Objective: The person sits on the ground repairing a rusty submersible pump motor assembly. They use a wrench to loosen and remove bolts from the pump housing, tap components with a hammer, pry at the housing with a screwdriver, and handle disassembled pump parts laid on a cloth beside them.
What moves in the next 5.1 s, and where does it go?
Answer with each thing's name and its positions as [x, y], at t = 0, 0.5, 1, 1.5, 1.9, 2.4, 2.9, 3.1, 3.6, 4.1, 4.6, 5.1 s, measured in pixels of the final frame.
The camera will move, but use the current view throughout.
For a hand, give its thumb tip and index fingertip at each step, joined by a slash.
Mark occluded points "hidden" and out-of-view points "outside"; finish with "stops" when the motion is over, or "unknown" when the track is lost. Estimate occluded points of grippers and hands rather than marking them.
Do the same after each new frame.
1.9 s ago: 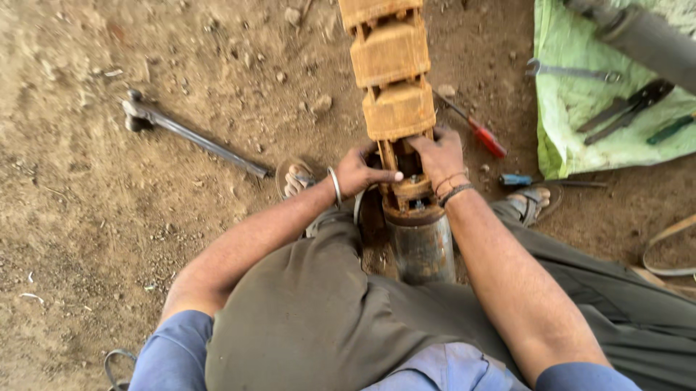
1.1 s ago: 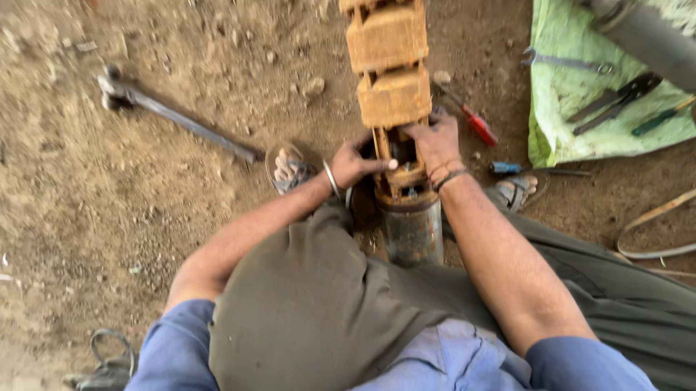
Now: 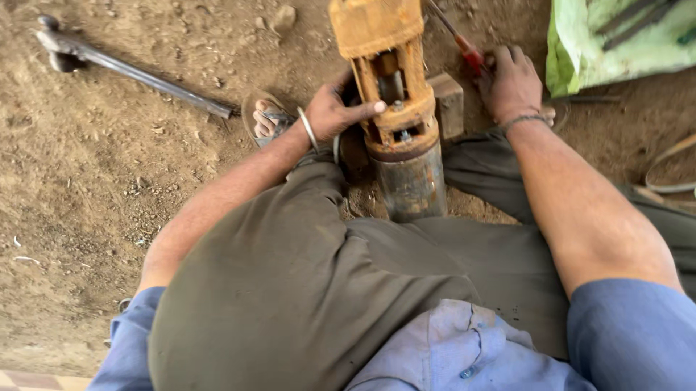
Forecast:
red-handled screwdriver: [463, 46] [579, 102] [445, 109] [438, 115] [441, 116] [437, 114] [427, 119] [429, 120] [429, 121] [429, 108] [419, 68] [598, 36]
left hand: [380, 109]/[370, 64] [382, 104]/[376, 78] [385, 104]/[381, 81] [389, 108]/[384, 74] [392, 113]/[385, 68] [396, 117]/[390, 73] [393, 113]/[380, 65] [390, 101]/[366, 69] [397, 92]/[354, 88] [395, 92]/[349, 98] [387, 87]/[345, 93] [347, 63]/[346, 91]
right hand: [481, 74]/[491, 46] [551, 130]/[557, 112] [473, 161]/[468, 120] [462, 163]/[452, 120] [471, 173]/[455, 124] [476, 186]/[453, 130] [465, 185]/[445, 127] [461, 183]/[443, 129] [456, 179]/[440, 125] [473, 170]/[451, 113] [467, 104]/[465, 93] [597, 80]/[611, 14]

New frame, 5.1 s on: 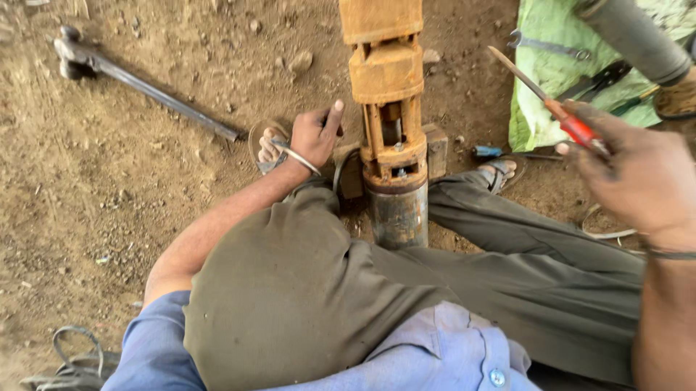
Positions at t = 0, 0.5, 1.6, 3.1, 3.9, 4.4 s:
red-handled screwdriver: [555, 109] [528, 172] [446, 211] [445, 138] [475, 225] [452, 174]
left hand: [345, 104]/[339, 127] [338, 110]/[343, 128] [371, 138]/[367, 131] [380, 139]/[371, 138] [379, 139]/[370, 132] [386, 143]/[373, 132]
right hand: [552, 140]/[560, 93] [568, 204]/[558, 185] [469, 243]/[456, 207] [475, 174]/[457, 150] [485, 248]/[474, 216] [468, 205]/[459, 173]

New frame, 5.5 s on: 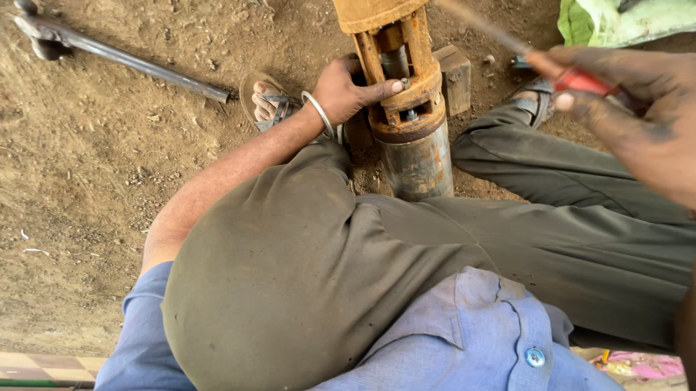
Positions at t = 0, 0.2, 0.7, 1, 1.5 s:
red-handled screwdriver: [541, 63] [543, 10] outside stops
left hand: [393, 88]/[383, 70] [389, 91]/[379, 75] [320, 19]/[317, 30] outside outside
right hand: [552, 94]/[539, 53] [539, 50]/outside [547, 199]/[550, 128] [563, 200]/[576, 120] [499, 218]/[509, 153]

